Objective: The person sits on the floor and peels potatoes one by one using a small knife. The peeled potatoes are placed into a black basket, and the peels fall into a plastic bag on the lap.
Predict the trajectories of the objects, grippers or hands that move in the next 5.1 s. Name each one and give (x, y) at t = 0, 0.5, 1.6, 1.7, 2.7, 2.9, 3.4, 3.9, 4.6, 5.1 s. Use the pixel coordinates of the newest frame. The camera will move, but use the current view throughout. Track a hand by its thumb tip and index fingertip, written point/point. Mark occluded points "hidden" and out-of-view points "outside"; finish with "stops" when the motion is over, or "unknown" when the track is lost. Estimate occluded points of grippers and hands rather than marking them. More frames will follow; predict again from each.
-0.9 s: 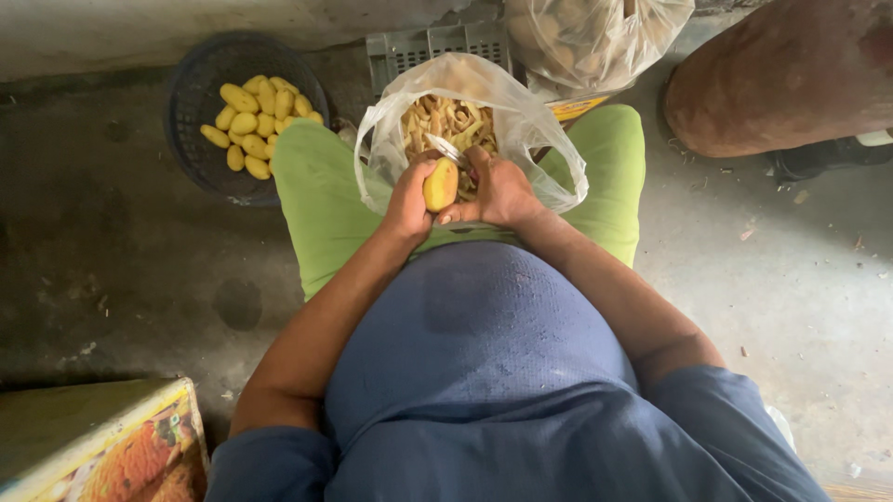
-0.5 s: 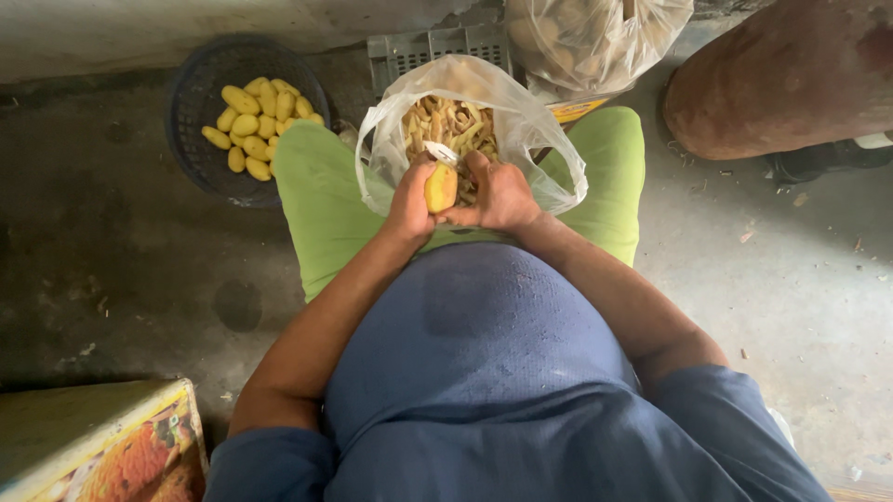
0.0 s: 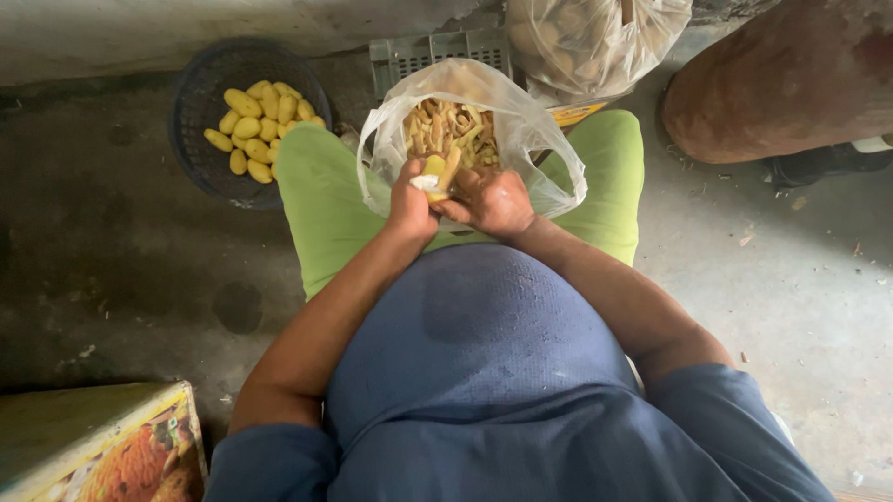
small metal peeling knife: (434, 185) (450, 155) (433, 198) (432, 197) (443, 169) (440, 183) (451, 161) (450, 164) (441, 175) (458, 158)
left hand: (419, 158)/(433, 157) (424, 163)/(439, 161) (425, 160)/(436, 161) (424, 158)/(433, 160) (424, 162)/(443, 158) (421, 162)/(436, 157) (430, 166)/(445, 165) (437, 169)/(450, 169) (422, 163)/(438, 155) (436, 161)/(446, 156)
right hand: (437, 209)/(459, 187) (448, 221)/(473, 167) (439, 209)/(462, 193) (439, 208)/(463, 193) (439, 212)/(468, 183) (441, 209)/(466, 190) (445, 219)/(472, 177) (443, 222)/(474, 184) (438, 202)/(465, 181) (451, 197)/(482, 179)

